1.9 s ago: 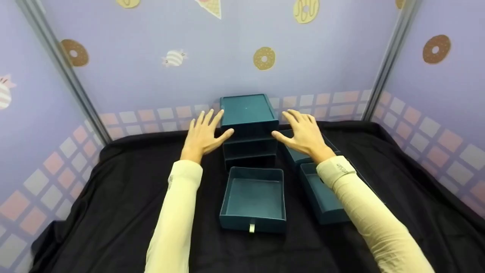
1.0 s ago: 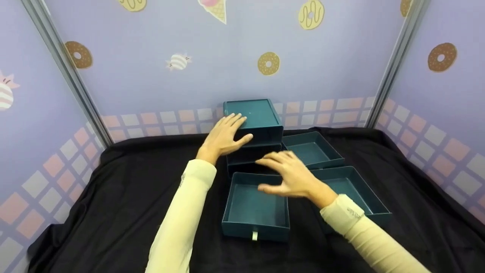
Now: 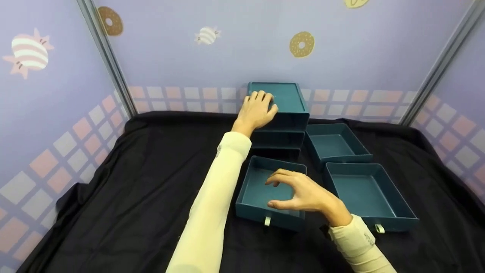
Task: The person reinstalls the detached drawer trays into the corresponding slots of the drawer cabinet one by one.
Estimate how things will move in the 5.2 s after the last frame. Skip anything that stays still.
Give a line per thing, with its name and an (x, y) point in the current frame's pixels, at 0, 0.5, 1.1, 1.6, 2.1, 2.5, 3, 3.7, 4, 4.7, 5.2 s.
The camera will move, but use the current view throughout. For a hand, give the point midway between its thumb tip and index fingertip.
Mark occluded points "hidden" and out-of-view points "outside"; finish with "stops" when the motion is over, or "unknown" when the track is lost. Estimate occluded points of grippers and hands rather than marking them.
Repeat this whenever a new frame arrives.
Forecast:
teal drawer tray with pull tab: (270, 193) (270, 193) (272, 189) (272, 183) (275, 180) (275, 177) (276, 172) stops
right hand: (264, 192) (263, 211) (266, 209) (276, 199) (279, 196) (276, 193) (273, 180) (277, 179) (277, 180) (274, 184) (268, 189)

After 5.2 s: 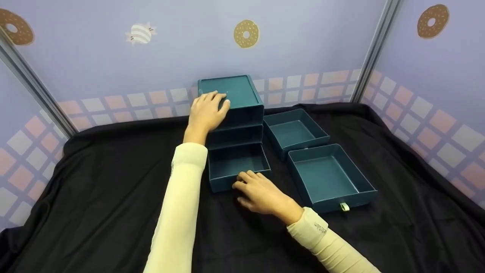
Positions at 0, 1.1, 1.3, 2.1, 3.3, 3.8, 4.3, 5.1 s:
teal drawer tray with pull tab: (239, 167) (238, 164) (238, 163) (237, 160) (235, 159) stops
right hand: (233, 191) (235, 186) (237, 184) (235, 181) (228, 174) (228, 174) (230, 172) (230, 165)

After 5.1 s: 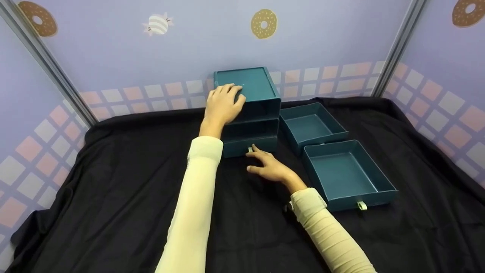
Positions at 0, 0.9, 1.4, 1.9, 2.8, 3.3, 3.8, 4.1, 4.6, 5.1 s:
right hand: (244, 158) (245, 151) (268, 126) (287, 131) (316, 170) (326, 194) (327, 201) (328, 200) (325, 202) (320, 205)

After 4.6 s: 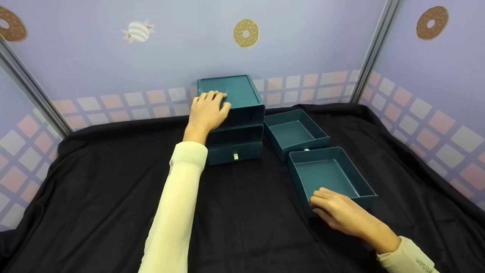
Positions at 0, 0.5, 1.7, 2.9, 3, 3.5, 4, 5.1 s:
teal drawer tray with pull tab: (332, 180) (330, 185) (289, 174) (242, 171) (242, 170) (240, 165) (241, 161) (238, 153)
right hand: (310, 207) (305, 209) (264, 206) (216, 202) (216, 201) (213, 193) (213, 186) (211, 169)

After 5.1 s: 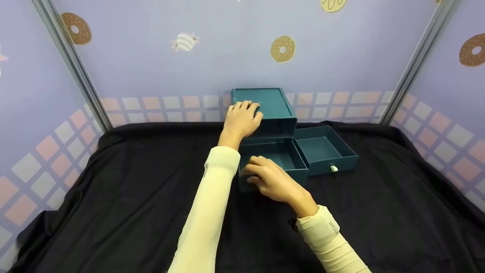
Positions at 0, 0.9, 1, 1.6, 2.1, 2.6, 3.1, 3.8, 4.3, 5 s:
teal drawer tray with pull tab: (272, 162) (269, 161) (270, 161) (269, 161) (267, 158) (266, 157) (265, 155) stops
right hand: (242, 174) (250, 167) (251, 167) (257, 166) (266, 158) (266, 159) (268, 156) (268, 153) (263, 155) (258, 155)

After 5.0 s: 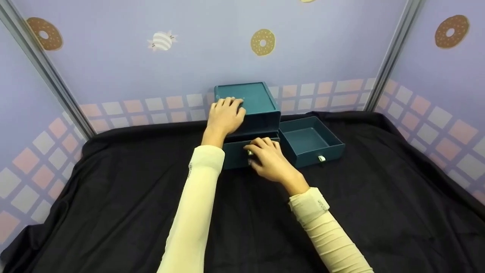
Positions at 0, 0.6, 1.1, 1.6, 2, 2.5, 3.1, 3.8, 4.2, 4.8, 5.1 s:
right hand: (244, 151) (241, 150) (241, 150) (240, 152) (255, 142) (297, 139) (310, 150) (309, 150) (308, 150) (313, 145) (311, 143)

